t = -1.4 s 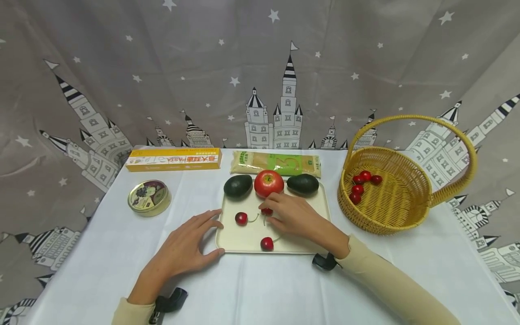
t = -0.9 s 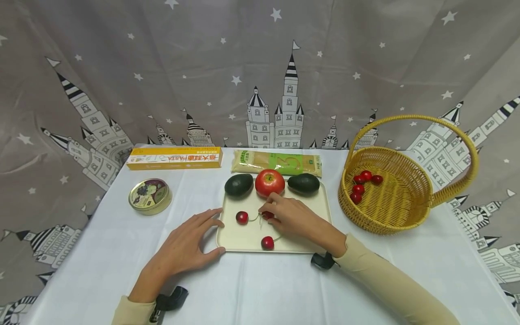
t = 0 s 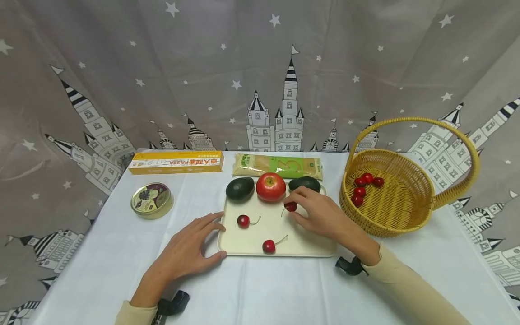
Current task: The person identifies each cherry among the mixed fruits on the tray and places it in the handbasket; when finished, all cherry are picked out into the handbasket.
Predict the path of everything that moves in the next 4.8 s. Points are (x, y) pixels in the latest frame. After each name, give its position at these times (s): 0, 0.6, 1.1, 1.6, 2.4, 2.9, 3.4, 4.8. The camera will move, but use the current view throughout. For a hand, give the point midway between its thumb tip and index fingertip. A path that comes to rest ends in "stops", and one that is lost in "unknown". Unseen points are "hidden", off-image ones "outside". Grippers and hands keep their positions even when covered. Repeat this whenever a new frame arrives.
red cherry with stem: (290, 206) (318, 198) (346, 189) (365, 185) (375, 184) stops
right hand: (278, 209) (304, 202) (331, 193) (353, 187) (362, 186) (361, 188) (361, 186) (267, 199)

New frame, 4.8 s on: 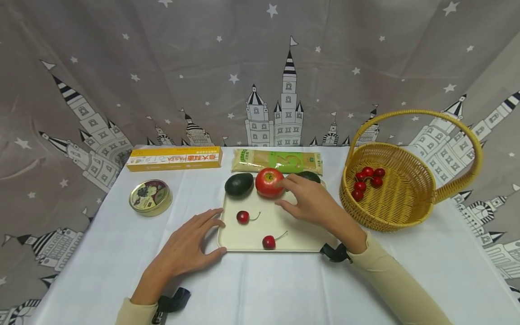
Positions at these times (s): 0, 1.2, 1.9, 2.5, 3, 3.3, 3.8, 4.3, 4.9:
red cherry with stem: (243, 217) (243, 217) (245, 225) (256, 212) (296, 197) (322, 189) (360, 184) (371, 187) (374, 187)
right hand: (267, 196) (235, 224) (235, 228) (246, 216) (283, 200) (310, 192) (346, 186) (359, 188) (360, 189)

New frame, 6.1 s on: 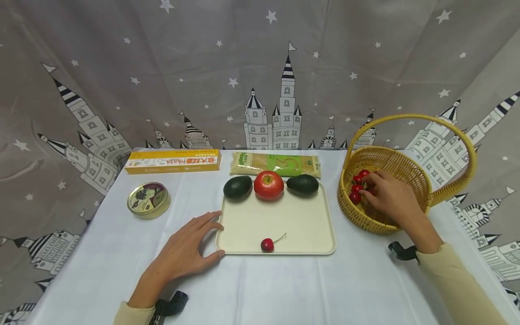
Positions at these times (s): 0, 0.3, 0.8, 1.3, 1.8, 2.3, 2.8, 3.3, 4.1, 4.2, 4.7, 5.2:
red cherry with stem: (266, 245) (266, 245) (266, 245) (266, 245) (266, 245) (266, 245) (268, 245) (268, 246) (296, 215) (305, 209) (338, 194) (356, 188)
right hand: (351, 189) (342, 185) (313, 190) (288, 202) (272, 222) (261, 241) (260, 245) (258, 248) (287, 219) (295, 213) (327, 198) (343, 192)

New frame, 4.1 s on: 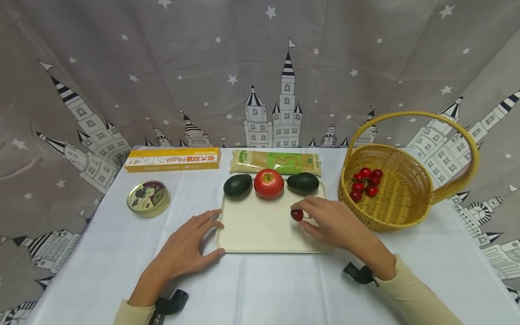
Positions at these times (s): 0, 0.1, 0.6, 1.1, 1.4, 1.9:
red cherry with stem: (297, 214) (306, 207) (338, 192) (357, 186) (365, 189) hidden
right hand: (287, 217) (295, 211) (327, 197) (343, 190) (351, 192) unknown

